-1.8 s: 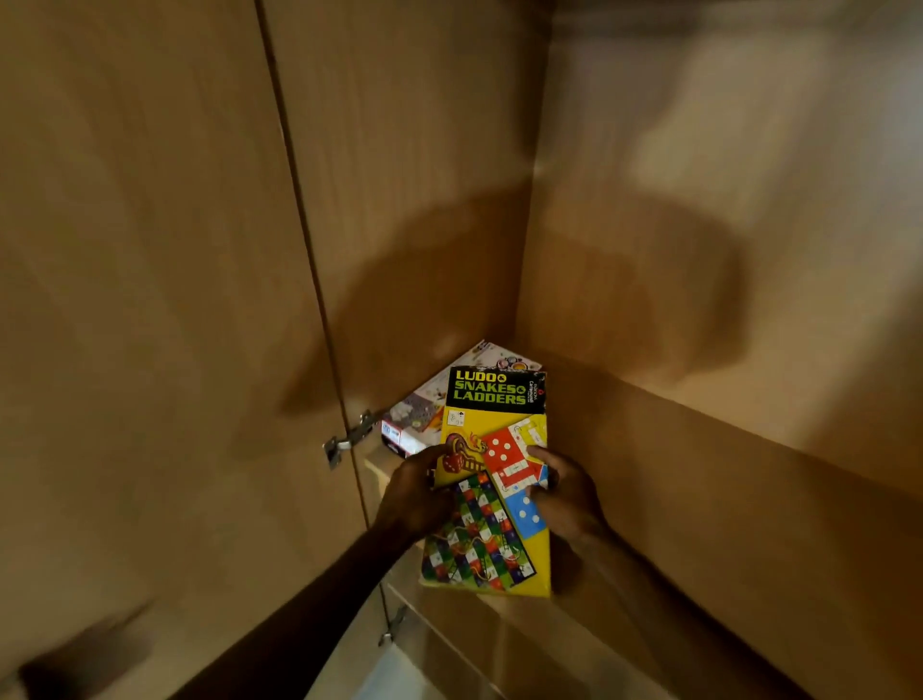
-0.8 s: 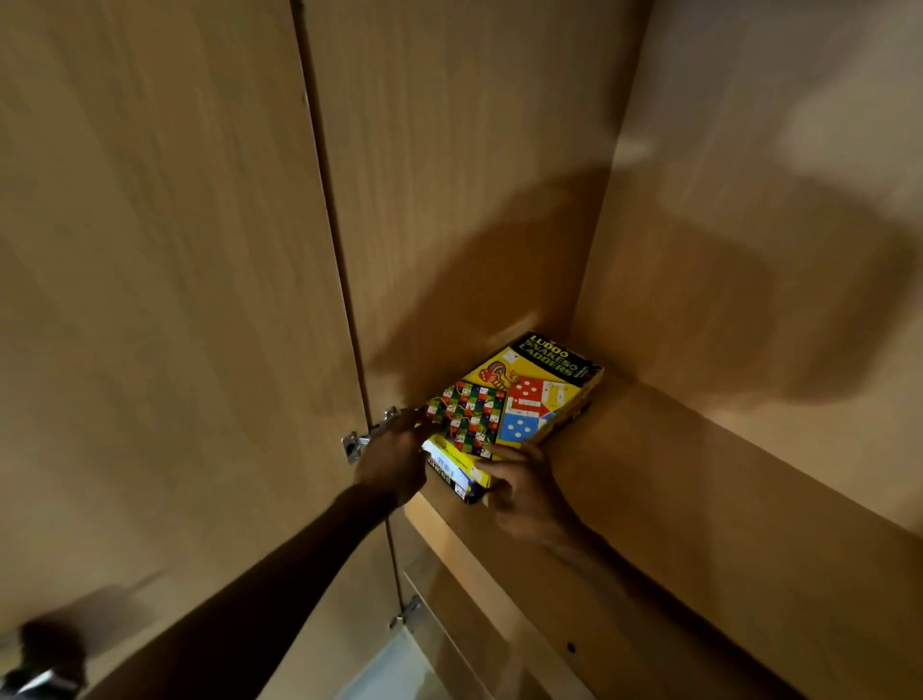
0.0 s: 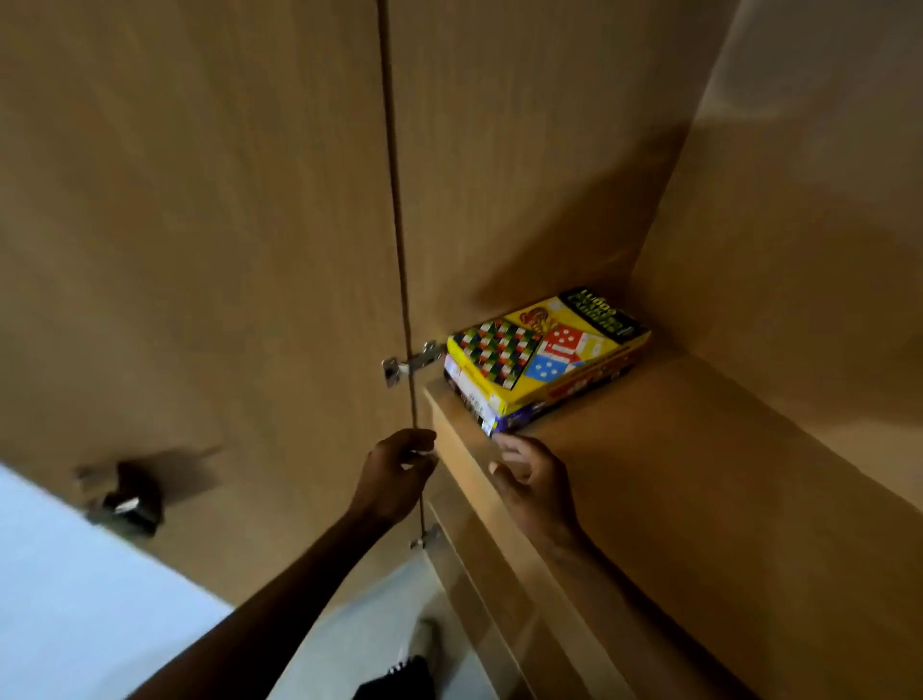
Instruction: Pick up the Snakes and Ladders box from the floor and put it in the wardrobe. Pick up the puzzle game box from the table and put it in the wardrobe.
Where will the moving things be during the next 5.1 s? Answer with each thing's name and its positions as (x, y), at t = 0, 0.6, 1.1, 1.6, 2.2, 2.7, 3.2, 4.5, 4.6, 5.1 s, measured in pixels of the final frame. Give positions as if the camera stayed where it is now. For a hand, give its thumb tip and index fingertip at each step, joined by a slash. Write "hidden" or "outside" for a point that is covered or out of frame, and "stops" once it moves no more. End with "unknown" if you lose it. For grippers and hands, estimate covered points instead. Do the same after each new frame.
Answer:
left hand: (431, 458)/(435, 438) outside unknown
right hand: (494, 466)/(492, 438) outside unknown

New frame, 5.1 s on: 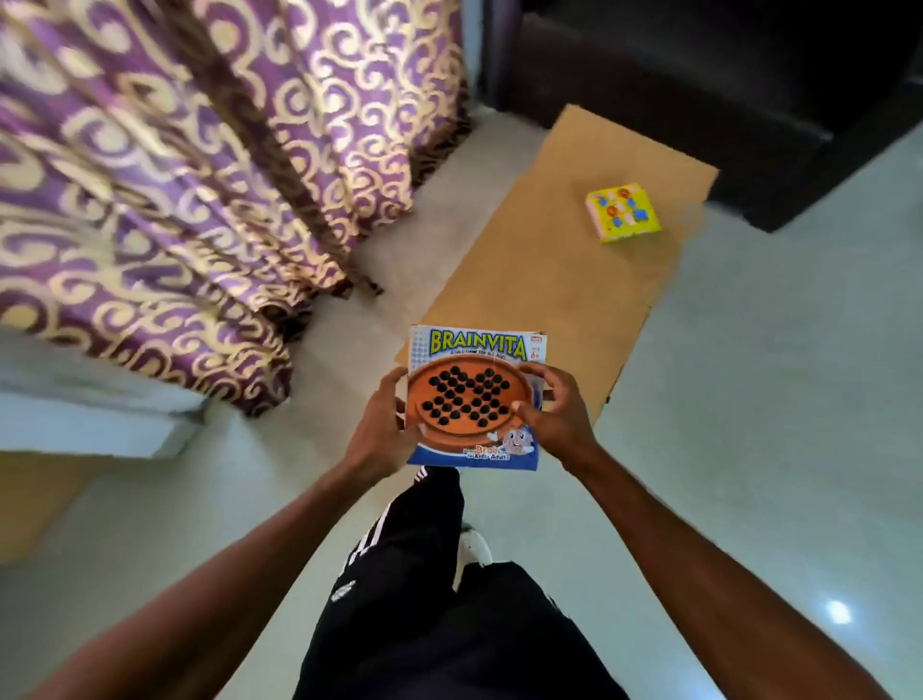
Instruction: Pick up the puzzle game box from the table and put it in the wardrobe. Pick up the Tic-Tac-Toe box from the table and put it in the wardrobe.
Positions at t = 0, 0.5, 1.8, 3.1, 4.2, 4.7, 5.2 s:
Brainvita puzzle box: (473, 397) (195, 623) outside hidden hidden hidden hidden
left hand: (425, 423)/(408, 370) outside/(77, 687) unknown
right hand: (514, 410)/(522, 371) (234, 613)/(207, 547) unknown

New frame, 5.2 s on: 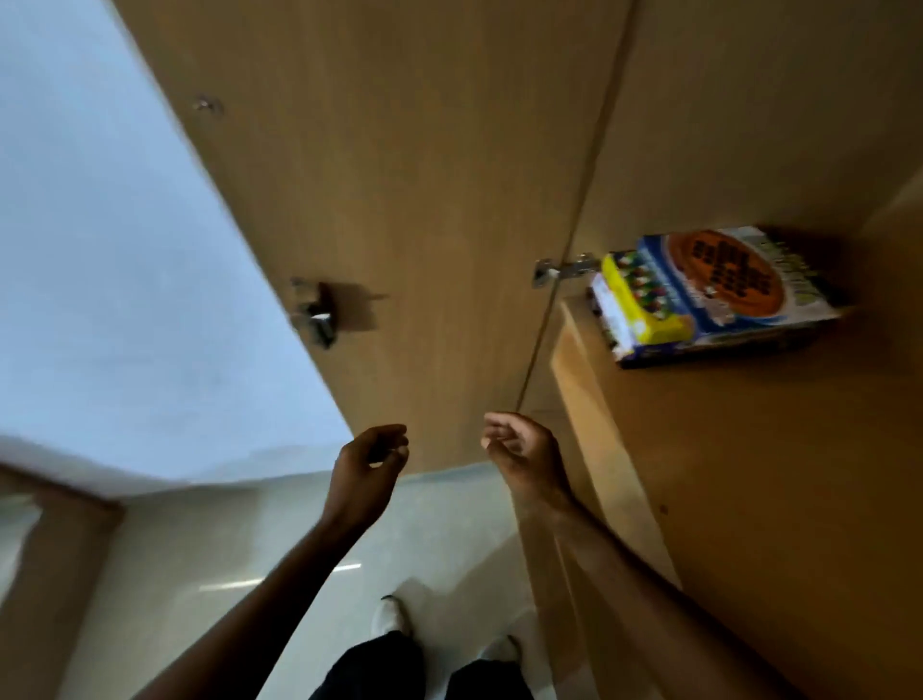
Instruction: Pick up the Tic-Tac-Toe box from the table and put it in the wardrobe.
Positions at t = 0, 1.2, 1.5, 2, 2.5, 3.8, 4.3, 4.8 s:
right hand: (485, 441)/(482, 422) outside unknown

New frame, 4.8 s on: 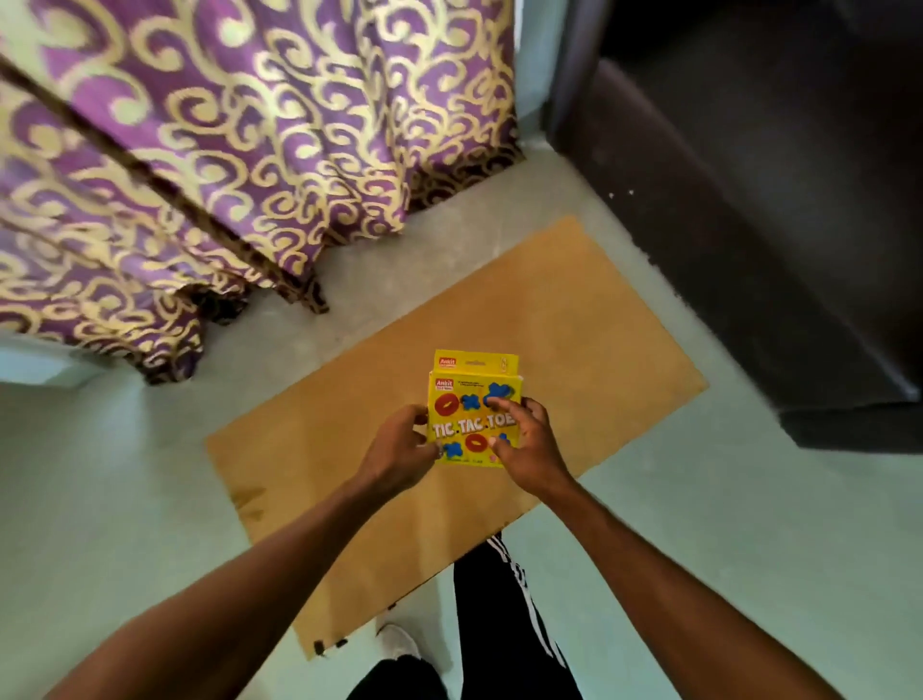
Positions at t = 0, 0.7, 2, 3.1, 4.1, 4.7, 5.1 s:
small yellow Tic-Tac-Toe box: (475, 411) outside outside outside outside outside outside
left hand: (437, 447)/(433, 418) outside outside outside outside outside outside
right hand: (490, 444)/(489, 404) outside outside outside outside outside outside

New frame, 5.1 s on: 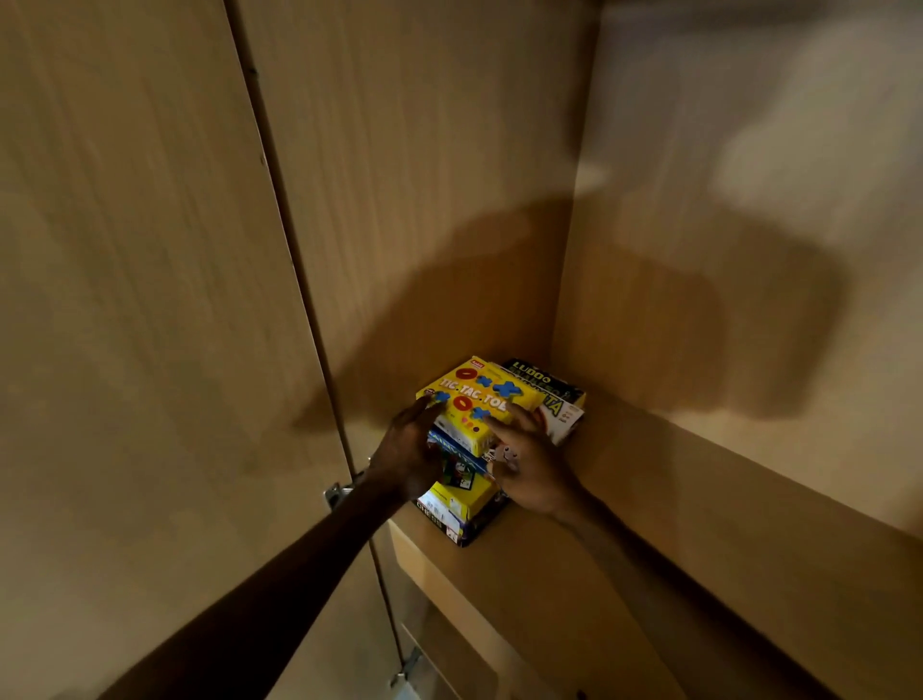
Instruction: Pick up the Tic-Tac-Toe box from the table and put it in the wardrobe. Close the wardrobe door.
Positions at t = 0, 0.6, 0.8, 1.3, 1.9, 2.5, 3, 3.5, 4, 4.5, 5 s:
left hand: (435, 447)/(443, 397) (422, 631)/(430, 594) outside outside unknown
right hand: (494, 460)/(486, 414) (523, 634)/(511, 596) outside unknown

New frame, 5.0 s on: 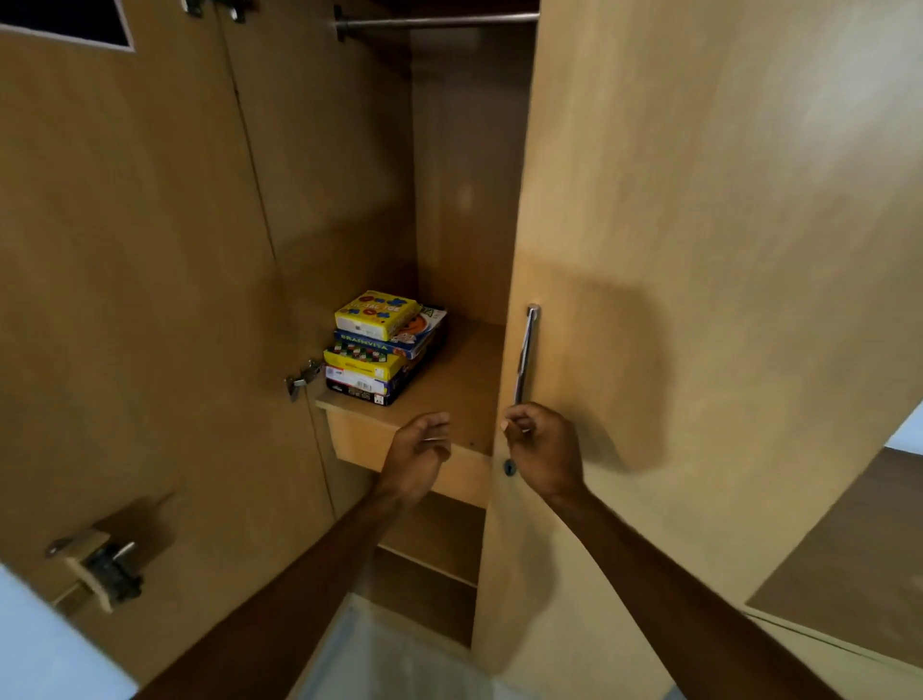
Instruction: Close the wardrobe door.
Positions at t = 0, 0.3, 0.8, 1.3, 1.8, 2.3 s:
wooden wardrobe door with lock and poster: (144, 303) (144, 303) (144, 303) (175, 303) (320, 304) (383, 270)
left hand: (443, 453)/(451, 422) (296, 531)/(296, 500) outside outside/(8, 516) (277, 476)/(276, 466) (441, 403)/(436, 398)
right hand: (504, 424)/(501, 415) (376, 486)/(371, 482) (0, 518)/(9, 505) (62, 536)/(74, 522) (296, 513)/(328, 493) (450, 414)/(515, 369)

